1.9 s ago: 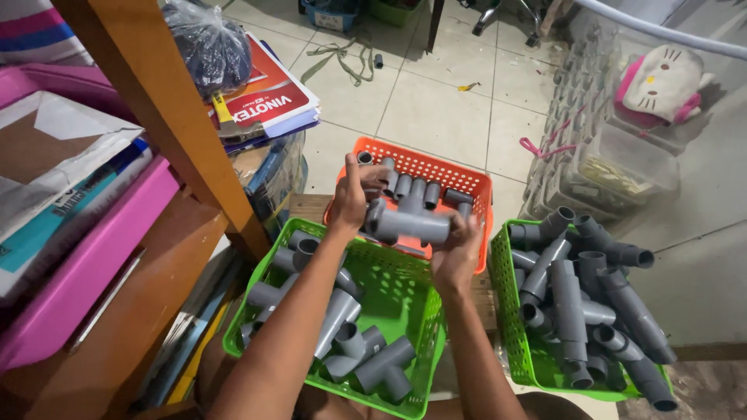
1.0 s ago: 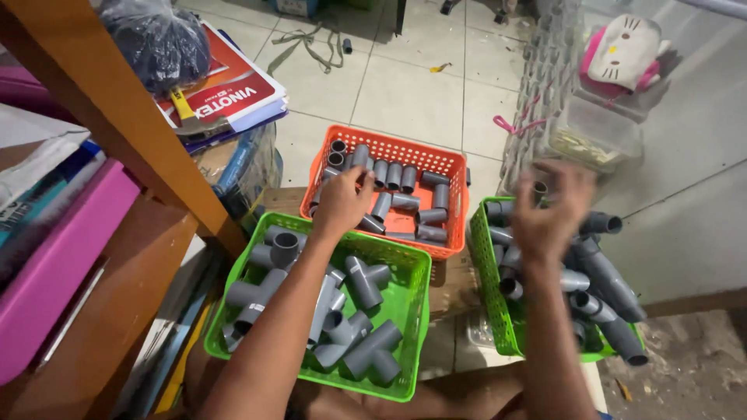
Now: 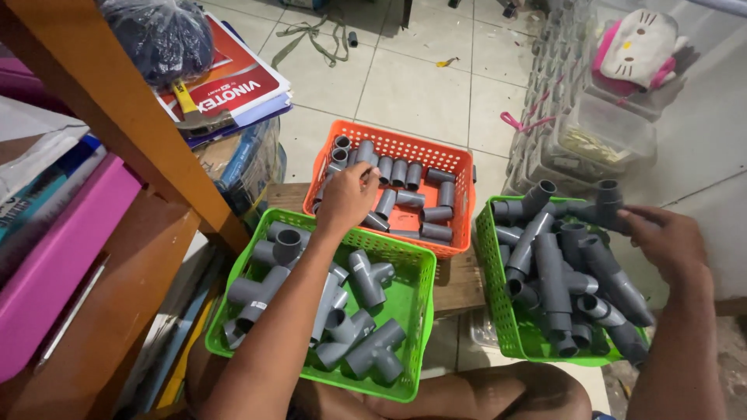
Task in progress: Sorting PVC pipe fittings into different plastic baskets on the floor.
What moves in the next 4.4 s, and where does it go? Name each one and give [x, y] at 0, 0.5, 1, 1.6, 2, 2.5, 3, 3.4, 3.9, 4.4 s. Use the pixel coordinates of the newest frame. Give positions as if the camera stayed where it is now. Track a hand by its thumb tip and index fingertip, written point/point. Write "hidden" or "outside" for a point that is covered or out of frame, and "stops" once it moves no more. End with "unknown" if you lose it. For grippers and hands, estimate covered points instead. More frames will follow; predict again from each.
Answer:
gray PVC tee fitting: [602, 210] [624, 192] [407, 187] [400, 190] [398, 190] [380, 180] [388, 184] [418, 195] [384, 207] [389, 254]
left hand: [376, 173]/[371, 185] [376, 172]/[370, 186] [353, 157]/[374, 191] [373, 159]/[373, 182] [379, 162]/[374, 185] [356, 145]/[355, 166] [357, 149]/[367, 172] [357, 146]/[361, 152] [377, 174]/[379, 178] [358, 145]/[374, 159]
right hand: [622, 213]/[623, 212] [626, 227]/[642, 205] [442, 190]/[430, 188] [430, 199]/[430, 188] [428, 200]/[429, 187] [423, 199]/[435, 183] [392, 210]/[409, 187] [440, 211]/[445, 199] [411, 215]/[405, 195] [467, 212]/[409, 227]

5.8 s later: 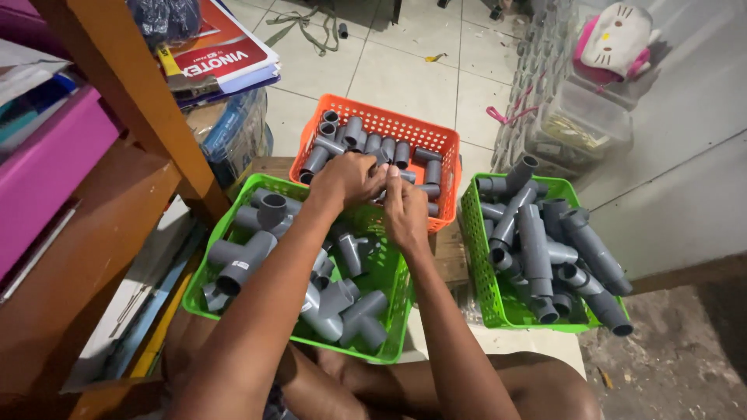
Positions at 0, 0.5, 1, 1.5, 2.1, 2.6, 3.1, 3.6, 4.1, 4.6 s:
gray PVC tee fitting: [595, 251] [591, 247] [587, 243] [598, 245] [656, 248] [443, 177] [412, 166] [377, 171] [364, 148] [362, 167]
left hand: [386, 172]/[366, 180] [387, 174]/[367, 187] [385, 173]/[362, 188] [384, 173]/[361, 188] [382, 171]/[363, 185] [358, 144]/[359, 173] [349, 129]/[351, 139] [366, 134]/[360, 165] [346, 119]/[343, 138] [353, 121]/[358, 133]
right hand: [394, 171]/[379, 204] [559, 177]/[549, 173] [577, 250]/[591, 241] [597, 243]/[606, 240] [697, 250]/[653, 255] [465, 170]/[442, 185] [412, 171]/[409, 171] [377, 180]/[388, 158] [392, 177]/[405, 163] [362, 192]/[379, 164]

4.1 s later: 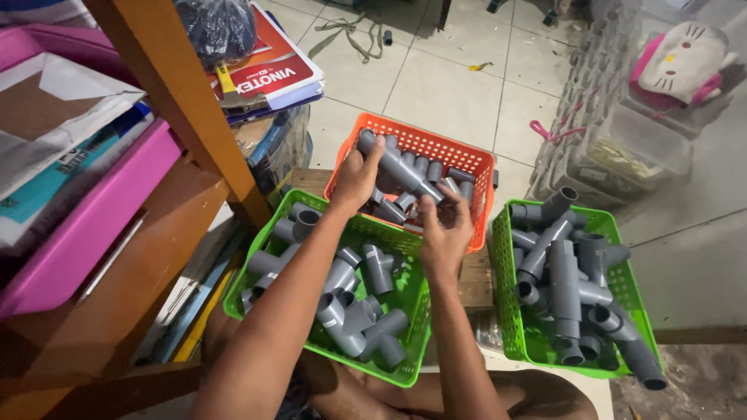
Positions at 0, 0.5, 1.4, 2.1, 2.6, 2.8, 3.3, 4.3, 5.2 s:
gray PVC tee fitting: [397, 168] [392, 186] [396, 299] stops
gray PVC tee fitting: [547, 210] [547, 210] [547, 210] [547, 210] [556, 207] [576, 190] [458, 168] [413, 165] [402, 164]
left hand: [382, 140]/[378, 154] [388, 143]/[392, 152] [408, 174]/[399, 172] [403, 173]/[396, 175] [403, 173]/[396, 178] [403, 173]/[395, 178] [388, 153]/[392, 179] [380, 148]/[375, 155] [353, 143]/[365, 154]
right hand: [421, 198]/[436, 185] [391, 210]/[410, 184] [428, 199]/[415, 194] [543, 204]/[587, 184] [555, 204]/[574, 187] [572, 188]/[595, 182] [462, 167]/[483, 140] [439, 183]/[456, 163] [460, 176]/[461, 172]

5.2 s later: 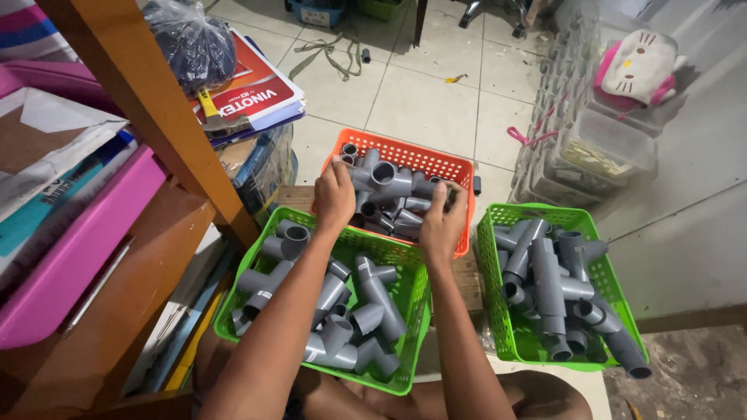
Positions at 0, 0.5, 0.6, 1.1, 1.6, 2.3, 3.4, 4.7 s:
gray PVC tee fitting: [385, 178] [381, 182] [383, 183] [427, 208] [405, 291] stops
gray PVC tee fitting: [549, 285] [549, 285] [549, 285] [549, 285] [549, 285] [554, 290] [590, 268] [418, 190]
left hand: [337, 160]/[349, 170] [339, 159]/[356, 169] [344, 159]/[355, 170] [357, 163]/[360, 164] [366, 171]/[365, 171] [372, 177]/[370, 177] [374, 180]/[372, 181] [371, 167]/[367, 173]
right hand: [442, 187]/[443, 182] [408, 192]/[411, 180] [411, 192]/[415, 182] [455, 191]/[429, 190] [414, 193]/[401, 218] [547, 251]/[563, 241] [580, 267]/[584, 269] [430, 189]/[423, 191]

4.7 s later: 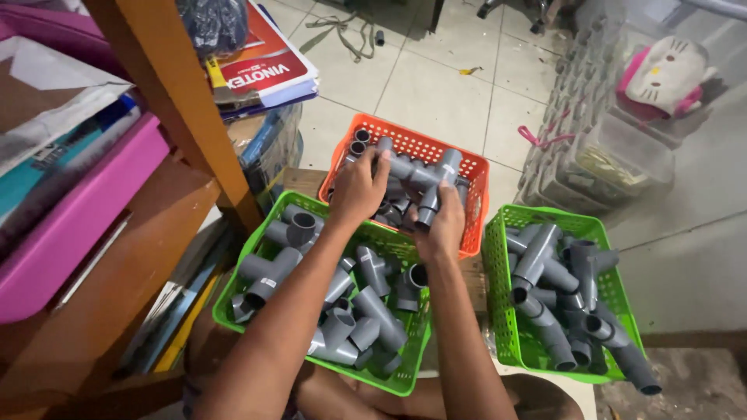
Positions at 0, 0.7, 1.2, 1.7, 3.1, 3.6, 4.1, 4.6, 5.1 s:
gray PVC tee fitting: [433, 183] [384, 169] [377, 163] [409, 181] [375, 263] stops
gray PVC tee fitting: [537, 257] [537, 257] [537, 257] [537, 257] [537, 257] [537, 257] [538, 251] [563, 249] [477, 173]
left hand: [387, 155]/[381, 160] [378, 145]/[368, 150] [358, 136]/[346, 139] [357, 132]/[356, 139] [384, 161]/[383, 162] [386, 165]/[386, 165] [385, 163]/[386, 166] [387, 163]/[387, 165] [383, 150]/[385, 166]
right hand: [445, 183]/[437, 184] [398, 187]/[410, 166] [402, 184]/[425, 161] [439, 178]/[433, 173] [550, 218]/[578, 206] [516, 257]/[559, 259] [520, 261]/[555, 256] [551, 240]/[579, 251] [472, 169]/[456, 188]

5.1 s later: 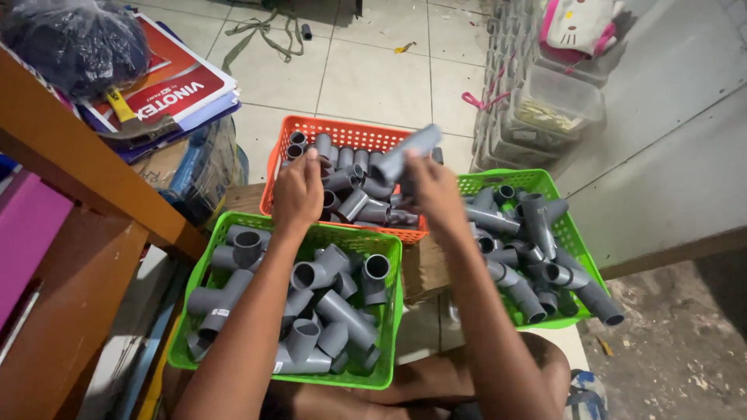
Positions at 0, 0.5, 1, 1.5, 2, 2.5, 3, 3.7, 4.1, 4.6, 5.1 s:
gray PVC tee fitting: [407, 155] [348, 160] [342, 176] [320, 161] [343, 205] [343, 199] [357, 189] [338, 256] stops
short gray PVC pipe piece: hidden hidden hidden hidden hidden hidden [488, 244] [488, 240] [489, 238] [374, 190] [377, 192]
left hand: [311, 152]/[321, 167] [338, 161]/[329, 159] [311, 156]/[323, 163] [289, 150]/[304, 159] [252, 139]/[291, 183] [280, 140]/[314, 178] [281, 142]/[317, 171] [286, 142]/[320, 169] stops
right hand: [401, 152]/[395, 174] [364, 180]/[371, 167] [382, 173]/[396, 152] [389, 171]/[409, 153] [404, 168]/[404, 153] [326, 211]/[338, 179] [376, 181]/[373, 162] [461, 232]/[459, 207] [465, 243]/[473, 235] [498, 197]/[501, 149] [509, 296]/[497, 261]

